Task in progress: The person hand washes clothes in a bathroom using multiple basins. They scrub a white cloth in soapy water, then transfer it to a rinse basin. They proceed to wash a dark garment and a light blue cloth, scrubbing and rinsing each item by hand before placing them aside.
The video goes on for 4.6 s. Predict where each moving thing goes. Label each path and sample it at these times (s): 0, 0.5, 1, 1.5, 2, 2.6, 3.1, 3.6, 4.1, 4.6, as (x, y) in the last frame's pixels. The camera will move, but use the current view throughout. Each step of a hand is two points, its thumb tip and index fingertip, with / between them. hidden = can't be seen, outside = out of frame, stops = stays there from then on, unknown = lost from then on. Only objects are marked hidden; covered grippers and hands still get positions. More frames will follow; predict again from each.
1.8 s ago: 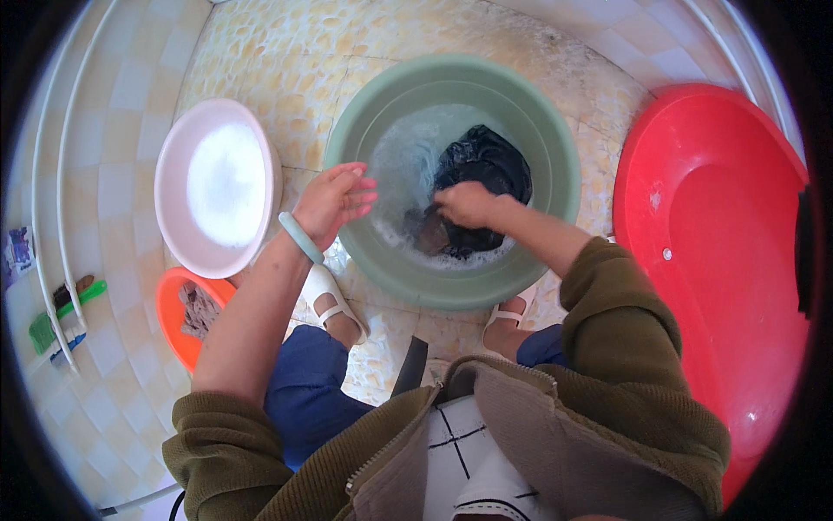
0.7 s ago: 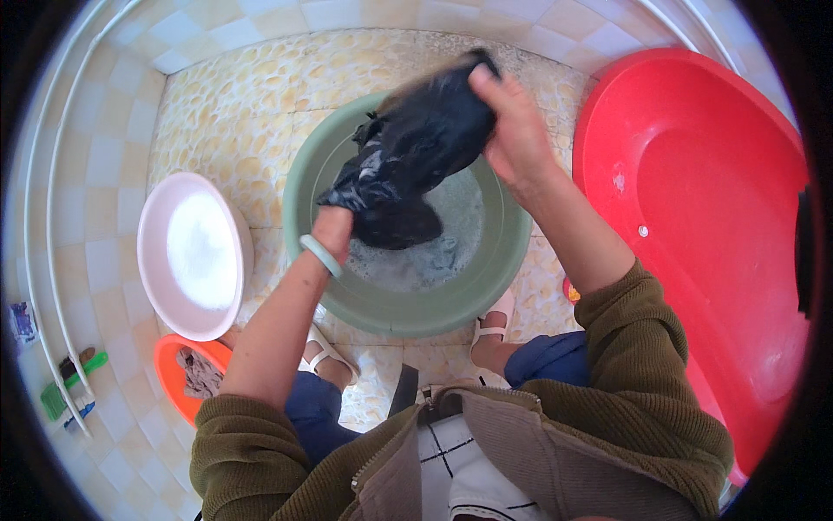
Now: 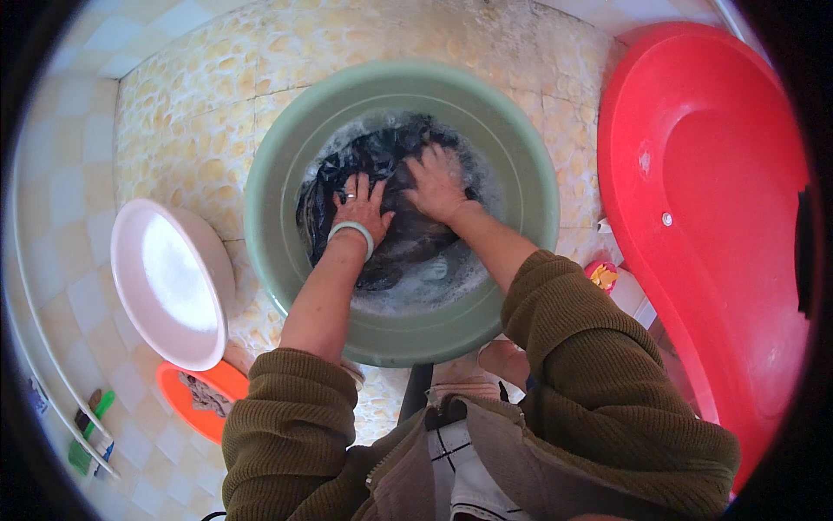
black garment with brown lining: (388, 202) (380, 185) (333, 261) (388, 180) (395, 196) (364, 195) (404, 266) (405, 238) (361, 239) (384, 254)
left hand: (389, 214)/(378, 181) (355, 209)/(341, 196) (296, 218)/(338, 213) (331, 195)/(322, 176) (389, 204)/(381, 165) (358, 217)/(361, 214) (372, 226)/(390, 203) (361, 231)/(400, 203) (289, 234)/(354, 192) (331, 211)/(353, 205)
right hand: (407, 192)/(410, 160) (419, 193)/(434, 174) (312, 357)/(333, 341) (437, 154)/(448, 143) (417, 185)/(417, 154) (393, 210)/(400, 180) (424, 348)/(401, 309) (419, 187)/(388, 183) (355, 333)/(355, 313) (398, 211)/(393, 222)

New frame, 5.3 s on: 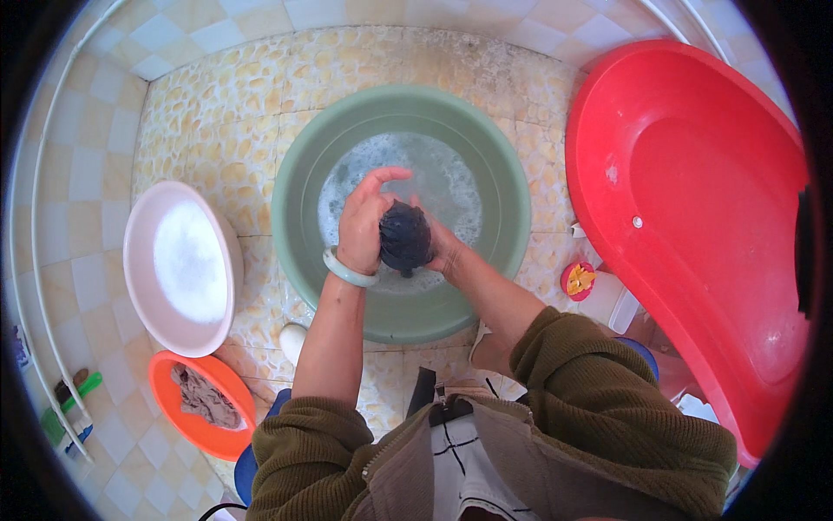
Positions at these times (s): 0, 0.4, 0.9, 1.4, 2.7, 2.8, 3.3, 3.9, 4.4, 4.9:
black garment with brown lining: (405, 236) (422, 218) (423, 205) (429, 220) (438, 204) (438, 204) (421, 199) (496, 206) (491, 211) (474, 194)
left hand: (387, 199)/(405, 178) (407, 209)/(368, 158) (444, 234)/(426, 200) (436, 228)/(435, 203) (449, 231)/(459, 199) (456, 234)/(460, 199) (456, 207)/(434, 183) (551, 298)/(513, 180) (490, 275)/(441, 186) (473, 254)/(430, 173)
right hand: (413, 196)/(382, 216) (436, 162)/(417, 166) (386, 167)/(397, 162) (397, 170)/(412, 160) (423, 142)/(421, 154) (413, 142)/(418, 154) (381, 165)/(400, 155) (510, 59)/(476, 117) (488, 105)/(475, 158) (461, 98)/(462, 133)

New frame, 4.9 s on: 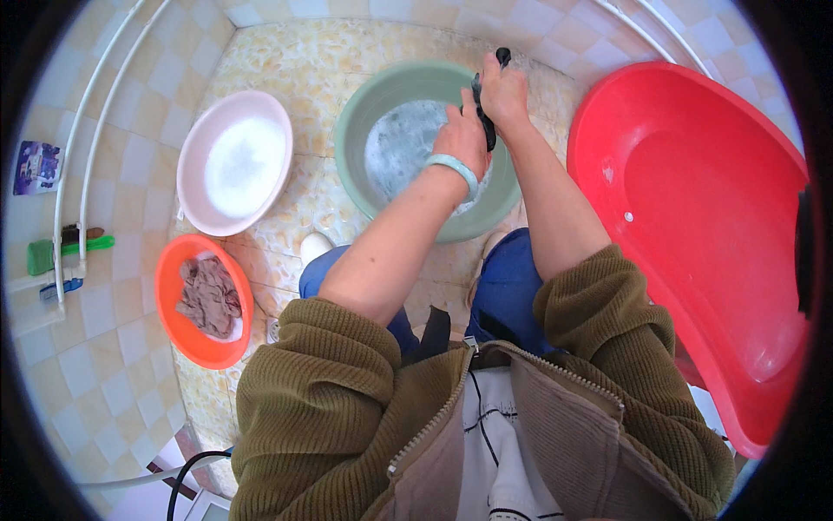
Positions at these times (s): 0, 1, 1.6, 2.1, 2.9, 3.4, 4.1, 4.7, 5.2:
black garment with brown lining: (485, 115) (470, 130) (459, 79) outside outside hidden hidden hidden hidden
light blue cloth: (406, 164) (406, 164) (406, 164) (406, 164) (406, 164) (406, 164) (408, 183) (383, 149) (423, 154)
left hand: (482, 155)/(460, 93) (462, 168)/(468, 111) (420, 79)/(421, 67) (397, 122)/(398, 121) (390, 139)/(389, 138) (388, 133)/(384, 135) (374, 136)/(376, 142) (366, 137)/(388, 146) (404, 143)/(401, 156)
right hand: (483, 56)/(482, 82) (464, 75)/(468, 93) (503, 48)/(486, 49) outside outside unknown

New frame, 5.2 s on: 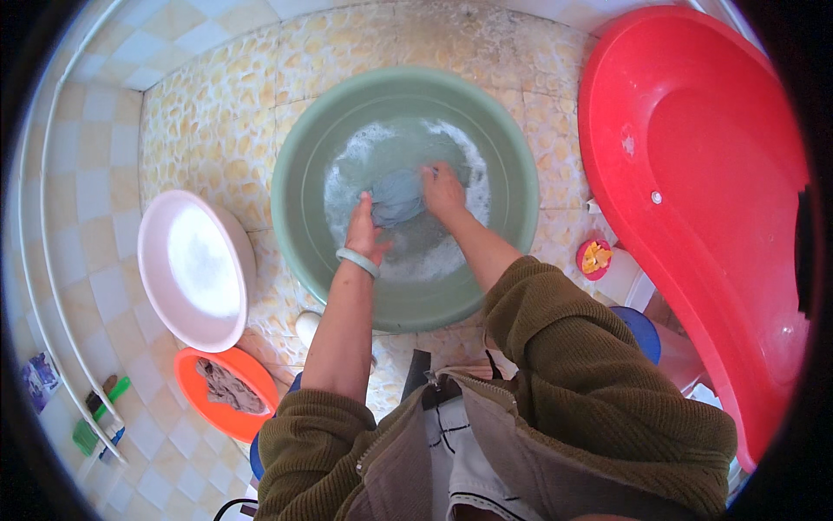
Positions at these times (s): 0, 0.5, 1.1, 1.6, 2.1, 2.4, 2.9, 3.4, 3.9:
light blue cloth: (397, 197) (380, 233) (408, 217) (386, 355) (337, 306) (368, 271) (417, 332) (421, 343) hidden
left hand: (368, 192)/(372, 196) (363, 197)/(382, 198) (381, 190)/(407, 164) (284, 225)/(388, 198) (265, 180)/(309, 175) (292, 185)/(305, 154) (362, 246)/(346, 157) (441, 282)/(435, 243) (419, 220)/(384, 185)
right hand: (424, 171)/(425, 172) (385, 255)/(385, 241) (409, 139)/(386, 153) (335, 247)/(349, 212) (338, 220)/(336, 203) (369, 161)/(353, 143) (370, 165)/(354, 158) (337, 196)/(312, 186) (358, 151)/(349, 157)

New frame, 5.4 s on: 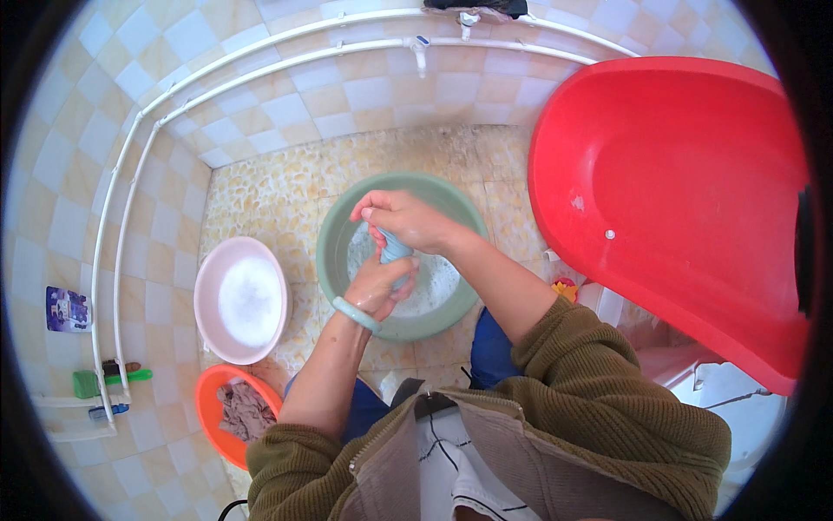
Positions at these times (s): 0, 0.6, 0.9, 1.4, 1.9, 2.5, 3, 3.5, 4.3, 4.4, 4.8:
light blue cloth: (393, 247) (401, 242) (396, 229) (388, 206) (377, 204) (343, 200) (296, 200) (367, 204) (347, 203) (351, 219) (366, 176)
left hand: (413, 255)/(414, 252) (420, 240)/(400, 233) (413, 238)/(396, 235) (407, 227)/(373, 213) (367, 215)/(361, 200) (275, 203)/(294, 182) (254, 207)/(281, 175) (348, 226)/(327, 192) (250, 209)/(265, 202) (248, 210)/(263, 204) (252, 222)/(259, 216)
right hand: (366, 212)/(359, 220) (386, 195)/(382, 203) (383, 194)/(380, 201) (390, 172)/(382, 178) (386, 168)/(373, 175) (386, 199)/(369, 172) (372, 198)/(367, 202) (390, 163)/(378, 147) (401, 167)/(388, 152) (404, 166)/(395, 156) (442, 118)/(430, 123)

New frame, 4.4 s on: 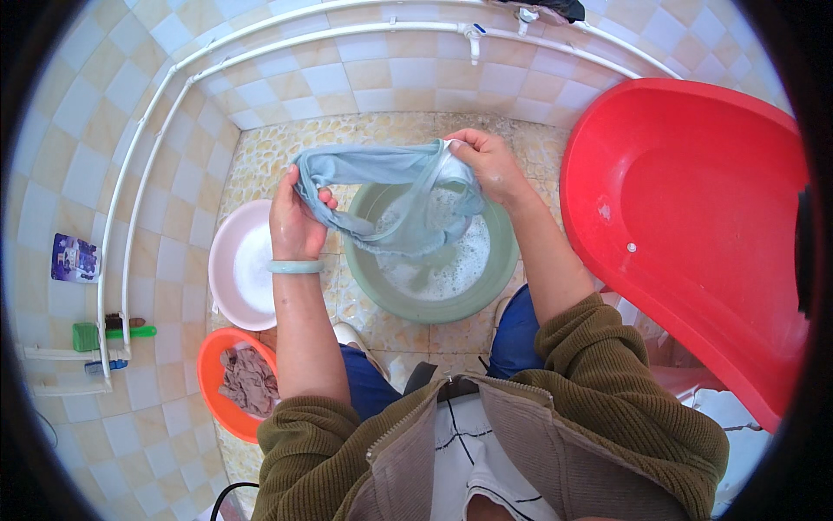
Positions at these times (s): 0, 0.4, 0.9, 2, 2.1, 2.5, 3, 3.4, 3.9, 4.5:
light blue cloth: (393, 193) (413, 152) (461, 167) hidden hidden outside stops
dark purple garment: hidden hidden hidden hidden hidden (643, 399) (628, 418) (624, 419) (643, 416) (533, 197)
left hand: (291, 169)/(308, 165) (290, 183)/(296, 178) (346, 194)/(336, 174) (377, 216)/(371, 199) (376, 214)/(369, 197) (363, 224)/(362, 204) (374, 234)/(375, 218) (385, 248)/(385, 229) (402, 254)/(398, 233) (488, 247)/(474, 176)
right hand: (454, 147)/(445, 136) (499, 106)/(486, 109) (493, 58)/(484, 62) (551, 50)/(550, 44) (544, 113)/(541, 105) (651, 280)/(653, 269) (669, 418)/(682, 409) (664, 423)/(655, 414) (682, 404)/(681, 399) (584, 159)/(567, 157)

